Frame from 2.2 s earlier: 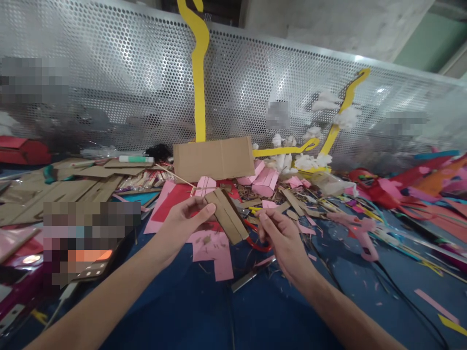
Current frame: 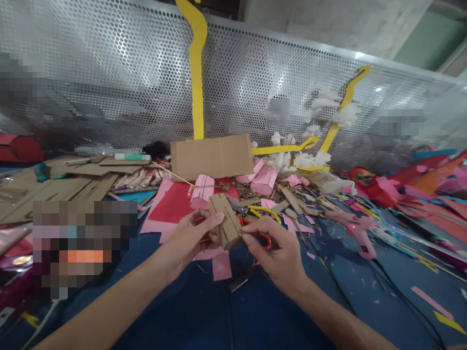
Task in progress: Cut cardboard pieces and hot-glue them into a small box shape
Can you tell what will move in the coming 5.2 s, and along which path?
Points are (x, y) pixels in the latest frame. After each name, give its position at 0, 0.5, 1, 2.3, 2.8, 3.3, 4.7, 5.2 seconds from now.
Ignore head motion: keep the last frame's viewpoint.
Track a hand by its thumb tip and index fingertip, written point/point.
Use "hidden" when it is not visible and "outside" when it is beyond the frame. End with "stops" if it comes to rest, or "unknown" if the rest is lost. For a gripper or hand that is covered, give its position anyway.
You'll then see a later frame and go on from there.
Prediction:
small brown cardboard box: (226, 221) (225, 220) (227, 221) (222, 214) (223, 215) (215, 205) stops
pink hot glue gun: (357, 227) (357, 227) (357, 227) (357, 227) (373, 217) (303, 198) (273, 218) (272, 217)
left hand: (224, 214)/(213, 222) (224, 214)/(212, 221) (224, 216)/(214, 219) (217, 207)/(208, 222) (218, 208)/(208, 221) (209, 203)/(207, 215) (210, 200)/(205, 207) (211, 201)/(206, 208)
right hand: (247, 234)/(245, 234) (248, 233)/(246, 239) (247, 233)/(247, 242) (362, 241)/(369, 241) (363, 223)/(361, 233) (295, 208)/(290, 229) (273, 233)/(265, 235) (274, 231)/(271, 243)

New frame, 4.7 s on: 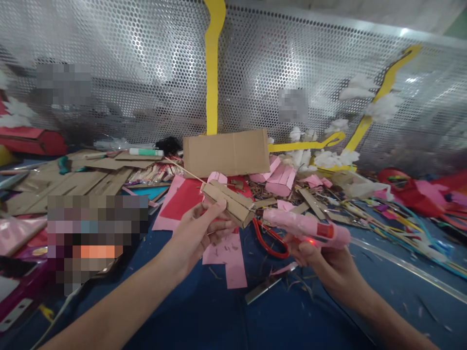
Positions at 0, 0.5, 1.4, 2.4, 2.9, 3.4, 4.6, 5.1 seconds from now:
left hand: (225, 200)/(219, 208) (226, 201)/(221, 209) (225, 201)/(221, 208) (228, 201)/(222, 210) (226, 201)/(224, 208) (233, 204)/(224, 199) (239, 210)/(224, 202) (236, 208)/(221, 204)
right hand: (298, 242)/(286, 243) (299, 240)/(294, 253) (300, 240)/(295, 252) (302, 236)/(303, 254) (300, 241)/(298, 258) (293, 244)/(292, 250) (292, 241)/(276, 229) (292, 241)/(274, 221)

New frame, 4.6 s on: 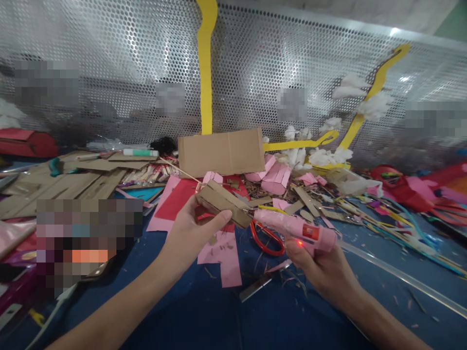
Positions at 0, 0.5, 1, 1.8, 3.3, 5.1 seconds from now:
small brown cardboard box: (224, 204) (223, 202) (231, 207) (229, 211) (234, 219) (236, 223)
pink hot glue gun: (297, 229) (299, 230) (297, 234) (296, 242) (298, 232) (302, 226)
left hand: (232, 209)/(218, 201) (229, 207)/(215, 204) (227, 206)/(221, 205) (226, 205)/(223, 205) (230, 212)/(229, 209) (232, 217)/(232, 209)
right hand: (284, 239)/(270, 227) (285, 239)/(268, 219) (283, 243)/(267, 225) (283, 254)/(263, 239) (286, 243)/(270, 237) (289, 238)/(285, 248)

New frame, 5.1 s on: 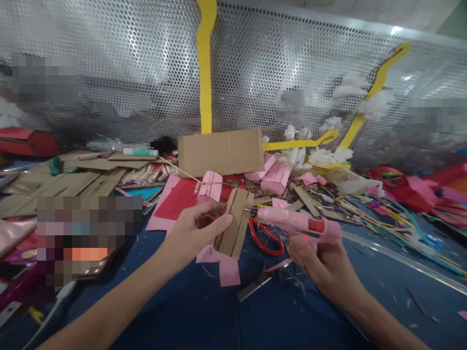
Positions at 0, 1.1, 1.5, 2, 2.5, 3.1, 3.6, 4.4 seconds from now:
small brown cardboard box: (235, 223) (237, 227) (237, 228) (237, 229) (239, 224) (239, 211) (239, 212) (228, 207)
pink hot glue gun: (301, 226) (308, 219) (309, 217) (311, 216) (313, 221) (318, 226) (319, 226) (296, 232)
left hand: (231, 216)/(231, 208) (235, 220)/(233, 209) (236, 220)/(235, 210) (236, 221)/(236, 211) (235, 222)/(233, 209) (231, 224)/(231, 208) (233, 222)/(231, 208) (225, 204)/(217, 211)
right hand: (288, 238)/(283, 248) (296, 227)/(288, 243) (295, 229)/(305, 257) (294, 231)/(307, 256) (299, 232)/(288, 233) (305, 237)/(287, 233) (306, 237)/(286, 234) (286, 245)/(274, 242)

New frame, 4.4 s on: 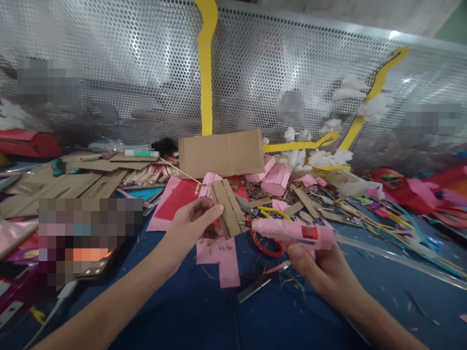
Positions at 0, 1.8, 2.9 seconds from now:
pink hot glue gun: (296, 233) hidden (306, 230)

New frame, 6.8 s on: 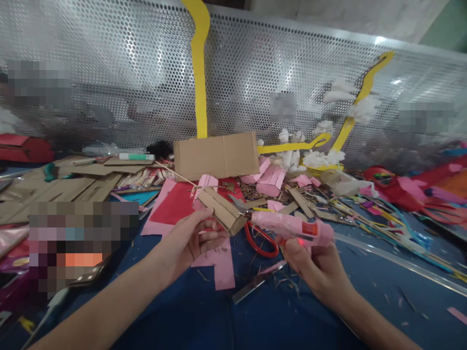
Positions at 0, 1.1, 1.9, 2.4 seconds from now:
left hand: (214, 212)/(216, 219) (217, 206)/(211, 203) stops
right hand: (285, 241)/(276, 252) (281, 237)/(270, 233) (278, 239)/(264, 235) (278, 241)/(268, 238)

